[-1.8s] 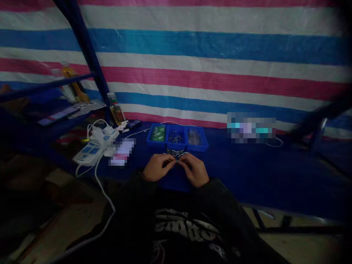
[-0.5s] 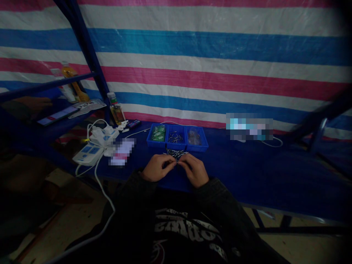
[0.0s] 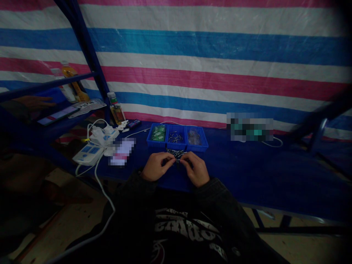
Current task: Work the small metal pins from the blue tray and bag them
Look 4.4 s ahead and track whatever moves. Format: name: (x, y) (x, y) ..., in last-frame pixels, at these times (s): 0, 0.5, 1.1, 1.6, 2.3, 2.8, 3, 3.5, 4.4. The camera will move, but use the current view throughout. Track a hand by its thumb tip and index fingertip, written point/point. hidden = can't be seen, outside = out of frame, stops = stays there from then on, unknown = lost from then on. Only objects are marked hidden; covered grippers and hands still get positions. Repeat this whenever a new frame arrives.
small metal pin: (178, 159) (186, 134) hidden hidden hidden hidden hidden hidden hidden
left hand: (175, 160)/(176, 162) (168, 153)/(169, 154) (170, 154)/(171, 156) (171, 155)/(171, 156) (172, 155)/(172, 157) (172, 157)/(174, 158) (174, 158)/(174, 159) (177, 165)/(178, 165) (176, 163)/(177, 163)
right hand: (182, 160)/(181, 163) (188, 136)/(188, 136) (179, 164)/(177, 159) (180, 164)/(180, 163) (181, 163)/(180, 160) (180, 163)/(178, 163) stops

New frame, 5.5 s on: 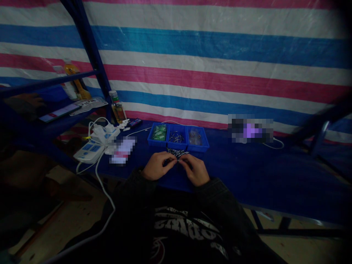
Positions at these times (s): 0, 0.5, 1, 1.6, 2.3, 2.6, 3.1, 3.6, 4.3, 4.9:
right hand: (181, 162)/(179, 162) (182, 161)/(179, 162) (181, 161)/(179, 162) (182, 161)/(180, 164) (181, 161)/(181, 163) (182, 161)/(181, 165) (181, 161)/(182, 168) (185, 159)/(185, 168) (183, 163)/(176, 163) (183, 159)/(183, 165)

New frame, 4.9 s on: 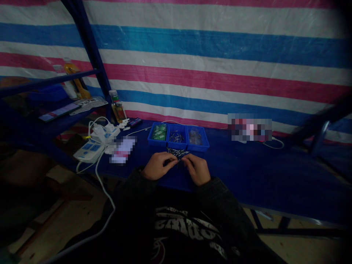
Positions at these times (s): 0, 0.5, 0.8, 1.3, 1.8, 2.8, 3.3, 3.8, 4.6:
small metal pin: (181, 159) (184, 154) (186, 128) hidden hidden hidden hidden hidden hidden
left hand: (177, 162)/(178, 163) (174, 158)/(175, 159) (172, 155)/(173, 157) (173, 156)/(174, 157) (173, 155)/(174, 154) (177, 163)/(179, 165) stops
right hand: (183, 159)/(183, 164) (188, 156)/(185, 158) (188, 136)/(186, 132) (184, 161)/(179, 159) (185, 159)/(182, 161) (182, 162)/(179, 164) (183, 160)/(180, 161) (185, 159)/(182, 161) (182, 161)/(180, 163)

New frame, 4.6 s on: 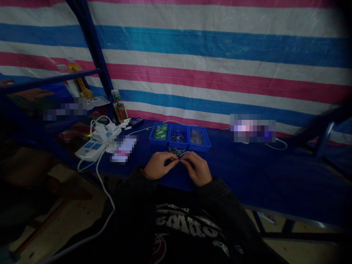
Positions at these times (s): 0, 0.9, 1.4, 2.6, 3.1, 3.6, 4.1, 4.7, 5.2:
small metal pin: (180, 160) (180, 160) (180, 159) (188, 145) hidden hidden hidden hidden hidden
left hand: (178, 162)/(179, 163) (178, 162)/(178, 163) (178, 161)/(178, 163) (173, 154)/(174, 155) (174, 154)/(175, 155) (176, 156)/(177, 151) (179, 163)/(179, 165) stops
right hand: (183, 160)/(181, 162) (183, 161)/(181, 163) (184, 160)/(181, 162) (189, 146)/(187, 143) (191, 156)/(189, 156) (188, 157)/(184, 158) (184, 161)/(179, 161) stops

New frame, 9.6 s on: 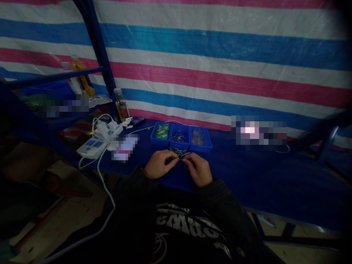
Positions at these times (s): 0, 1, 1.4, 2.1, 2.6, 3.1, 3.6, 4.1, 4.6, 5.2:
small metal pin: hidden hidden (189, 153) (182, 159) stops
left hand: (178, 160)/(179, 162) (175, 154)/(176, 156) (175, 155)/(176, 156) (179, 161)/(180, 161) stops
right hand: (185, 159)/(184, 163) (192, 155)/(190, 153) (194, 154)/(192, 155) (185, 162)/(182, 161) (184, 162)/(181, 162) (183, 162)/(181, 158) (186, 160)/(184, 163) stops

